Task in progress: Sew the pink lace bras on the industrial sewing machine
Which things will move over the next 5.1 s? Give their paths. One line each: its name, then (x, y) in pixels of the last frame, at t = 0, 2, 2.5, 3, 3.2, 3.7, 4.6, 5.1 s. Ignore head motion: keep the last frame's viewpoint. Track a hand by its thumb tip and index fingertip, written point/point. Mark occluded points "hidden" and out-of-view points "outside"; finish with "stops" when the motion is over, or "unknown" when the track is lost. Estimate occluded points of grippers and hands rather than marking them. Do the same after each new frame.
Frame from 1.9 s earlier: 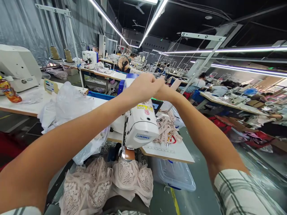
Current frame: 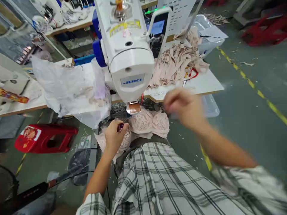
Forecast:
black thread snips on red cord: hidden hidden hidden hidden (183, 122) (163, 141) (153, 128) (148, 127)
left hand: (126, 123)/(124, 125) (153, 121)/(147, 121) unknown
right hand: (149, 118)/(148, 115) (147, 119)/(148, 122) (177, 77)/(171, 79) unknown

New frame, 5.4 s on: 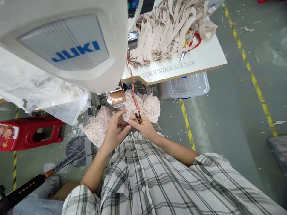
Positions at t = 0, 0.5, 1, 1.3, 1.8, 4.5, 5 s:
black thread snips on red cord: (139, 119) (140, 116) (140, 115) (139, 113) (133, 112) hidden hidden
small bobbin with purple thread: hidden (127, 120) (128, 120) (129, 121) (125, 114) hidden hidden
pink lace bra: (97, 126) (97, 126) (97, 126) (97, 126) (97, 126) (106, 130) (104, 138)
left hand: (130, 126)/(126, 112) (127, 123)/(126, 120) (128, 124)/(127, 120) (129, 125)/(128, 121) (124, 111)/(123, 110) (102, 144)/(101, 146) (101, 141)/(99, 137)
right hand: (128, 121)/(130, 124) (130, 119)/(132, 123) (129, 118)/(131, 122) (129, 117)/(129, 119) (126, 117)/(122, 113) unknown

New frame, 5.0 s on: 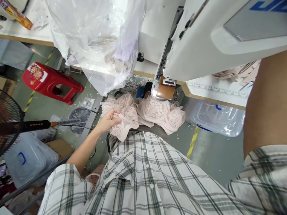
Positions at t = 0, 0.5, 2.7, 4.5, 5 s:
pink lace bra: (122, 118) (162, 124) (160, 98) (176, 93) (170, 99)
left hand: (122, 119)/(120, 115) (157, 133)/(150, 135) unknown

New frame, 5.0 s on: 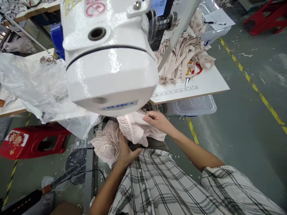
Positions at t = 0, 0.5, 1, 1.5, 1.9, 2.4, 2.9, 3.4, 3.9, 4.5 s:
pink lace bra: (135, 127) (137, 126) (151, 125) (142, 128) (161, 125) stops
pink lace bra: (106, 145) (106, 145) (106, 145) (103, 148) (113, 185) hidden (146, 123) (136, 119) (134, 128) (145, 132)
right hand: (142, 117)/(151, 122) (148, 119)/(147, 122) (182, 120)/(183, 120) (141, 130)/(145, 117) (125, 184)/(135, 170) (164, 161)/(163, 144) (134, 117)/(145, 122) (135, 114)/(135, 113) (148, 133)/(146, 134) (164, 152)/(166, 158)

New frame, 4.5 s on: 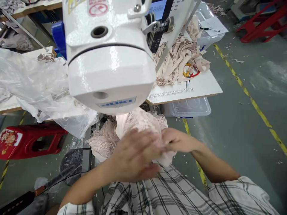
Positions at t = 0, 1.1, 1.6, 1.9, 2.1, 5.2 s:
pink lace bra: (141, 127) (129, 125) (128, 125) (132, 123) (135, 123) (159, 134)
left hand: (151, 159)/(156, 142) (116, 114)/(110, 116) (114, 111)/(110, 113) (117, 111)/(115, 110) (114, 111)/(112, 110) unknown

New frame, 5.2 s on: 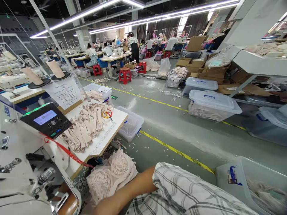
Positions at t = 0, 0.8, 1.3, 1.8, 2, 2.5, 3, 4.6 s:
pink lace bra: hidden hidden outside outside outside (91, 214) (92, 208) outside
right hand: outside outside outside/(98, 208) (69, 206)/(83, 199) (78, 205)/(85, 198) (108, 205)/(109, 207) (105, 188)/(108, 190) (76, 199)/(78, 189)

